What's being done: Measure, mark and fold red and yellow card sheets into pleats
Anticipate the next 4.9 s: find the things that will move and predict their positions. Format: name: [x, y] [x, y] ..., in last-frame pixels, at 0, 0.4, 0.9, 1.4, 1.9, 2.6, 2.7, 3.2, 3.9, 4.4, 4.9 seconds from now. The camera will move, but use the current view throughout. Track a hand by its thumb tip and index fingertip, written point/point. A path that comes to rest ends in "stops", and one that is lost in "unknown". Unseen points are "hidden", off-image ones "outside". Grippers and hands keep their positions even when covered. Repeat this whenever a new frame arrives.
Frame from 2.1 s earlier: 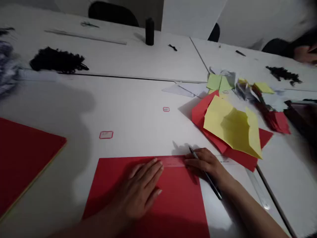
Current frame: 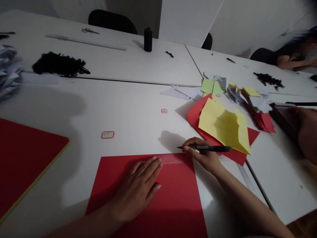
red card sheet: [148, 194] [148, 194] [148, 194] [148, 194] [148, 194] [148, 194] [148, 194] [148, 194] [151, 197] [131, 186] [123, 196]
clear plastic ruler: [196, 158] [196, 158] [196, 158] [196, 158] [196, 158] [196, 158] [196, 158] [193, 162] [194, 159] [191, 148] [195, 152]
black pen: [205, 148] [200, 145] [199, 145] [198, 145] [198, 145] [205, 140] [207, 145] [201, 181] [198, 181] [206, 172] [196, 172]
left hand: [158, 183]/[165, 165] [158, 182]/[165, 164] [159, 181]/[165, 164] [159, 181]/[165, 165] [159, 181]/[165, 164] [158, 182]/[165, 165] [159, 184]/[164, 166] [163, 198]/[169, 182] [138, 212]/[143, 187] [142, 188]/[136, 168] [144, 184]/[146, 163]
right hand: [184, 148]/[184, 148] [180, 147]/[187, 151] [179, 147]/[188, 152] [179, 148]/[187, 152] [179, 148]/[187, 153] [187, 139]/[186, 138] [189, 139]/[185, 137] [192, 168]/[180, 164] [192, 166]/[182, 162] [206, 158]/[196, 153] [195, 158]/[185, 154]

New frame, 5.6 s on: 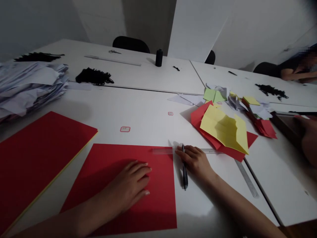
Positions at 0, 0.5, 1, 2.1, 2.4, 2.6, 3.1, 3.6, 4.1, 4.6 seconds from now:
red card sheet: [126, 184] [125, 176] stops
black pen: [184, 167] [182, 163] [184, 157] [184, 157] [184, 157] [184, 157] [184, 157] [194, 156] [167, 134] [168, 136]
left hand: [148, 189]/[150, 183] [159, 171]/[161, 154] [158, 169]/[162, 154] [157, 169]/[161, 154] [157, 170]/[161, 155] [157, 169]/[161, 154] [157, 170]/[161, 154] [157, 170]/[161, 155] [159, 170]/[160, 156] [159, 170]/[160, 155]
right hand: [184, 157]/[176, 152] [178, 155]/[173, 151] [178, 154]/[176, 147] [178, 154]/[175, 146] [178, 154]/[176, 146] [177, 154]/[176, 146] [178, 153]/[175, 146] [184, 149]/[180, 141] [152, 141]/[158, 142] [153, 142]/[160, 145]

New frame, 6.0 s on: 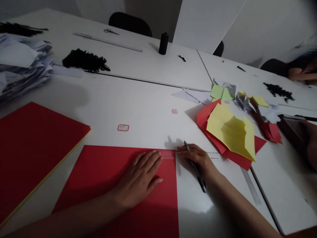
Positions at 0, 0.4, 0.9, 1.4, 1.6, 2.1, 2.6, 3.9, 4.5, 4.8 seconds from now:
clear plastic ruler: [190, 155] [183, 157] [174, 156] stops
black pen: [195, 167] [183, 174] [167, 170] [170, 162] stops
left hand: [160, 178]/[164, 160] [161, 181]/[167, 166] [147, 179]/[152, 161] stops
right hand: [185, 159]/[177, 155] [176, 168]/[168, 165] [161, 163]/[154, 162] [163, 161]/[160, 154] stops

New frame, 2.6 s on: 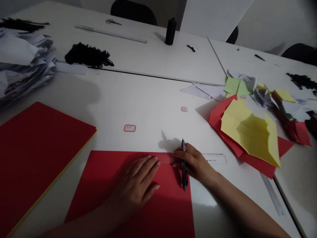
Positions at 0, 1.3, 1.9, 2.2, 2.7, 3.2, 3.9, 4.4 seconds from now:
black pen: [184, 165] [184, 165] [184, 165] [184, 165] [183, 165] [183, 165] [186, 166] [158, 142]
right hand: [175, 164]/[172, 157] [175, 164]/[171, 157] [175, 165]/[172, 157] [175, 165]/[171, 157] [175, 164]/[171, 157] [175, 165]/[171, 157] [178, 165]/[173, 155] [138, 152]/[142, 150]

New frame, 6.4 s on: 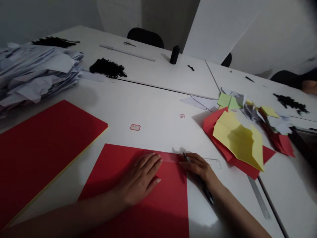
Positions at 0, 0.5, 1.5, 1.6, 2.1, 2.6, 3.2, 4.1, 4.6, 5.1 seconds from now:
clear plastic ruler: [183, 159] [185, 161] [169, 158] stops
black pen: [199, 178] [194, 182] [175, 169] stops
left hand: [159, 178]/[165, 162] [149, 186]/[160, 175] [150, 183]/[150, 161] [150, 183]/[150, 161] [150, 184]/[148, 160] stops
right hand: [188, 171]/[180, 164] [183, 175]/[175, 170] [165, 162]/[159, 158] [165, 162]/[159, 159] [166, 163]/[159, 160] stops

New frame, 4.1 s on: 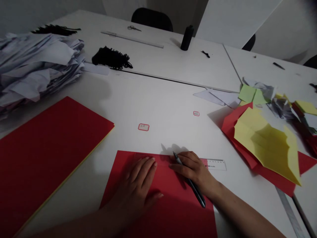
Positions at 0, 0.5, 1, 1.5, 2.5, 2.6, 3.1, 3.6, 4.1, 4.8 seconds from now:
black pen: [190, 179] [190, 179] [190, 179] [189, 180] [190, 179] [190, 179] [194, 179] [157, 144] [152, 142] [152, 142]
left hand: [161, 192]/[157, 165] [161, 193]/[157, 165] [161, 193]/[157, 165] [161, 193]/[157, 165] [161, 193]/[158, 164] [161, 192]/[158, 164] [160, 193]/[158, 166] [162, 197]/[157, 170] stops
right hand: [180, 170]/[170, 167] [180, 169]/[170, 168] [180, 170]/[170, 168] [181, 170]/[170, 168] [180, 170]/[170, 167] [180, 170]/[170, 167] [182, 170]/[172, 166] [137, 155]/[141, 153] [135, 151]/[143, 153] [134, 149]/[143, 151]

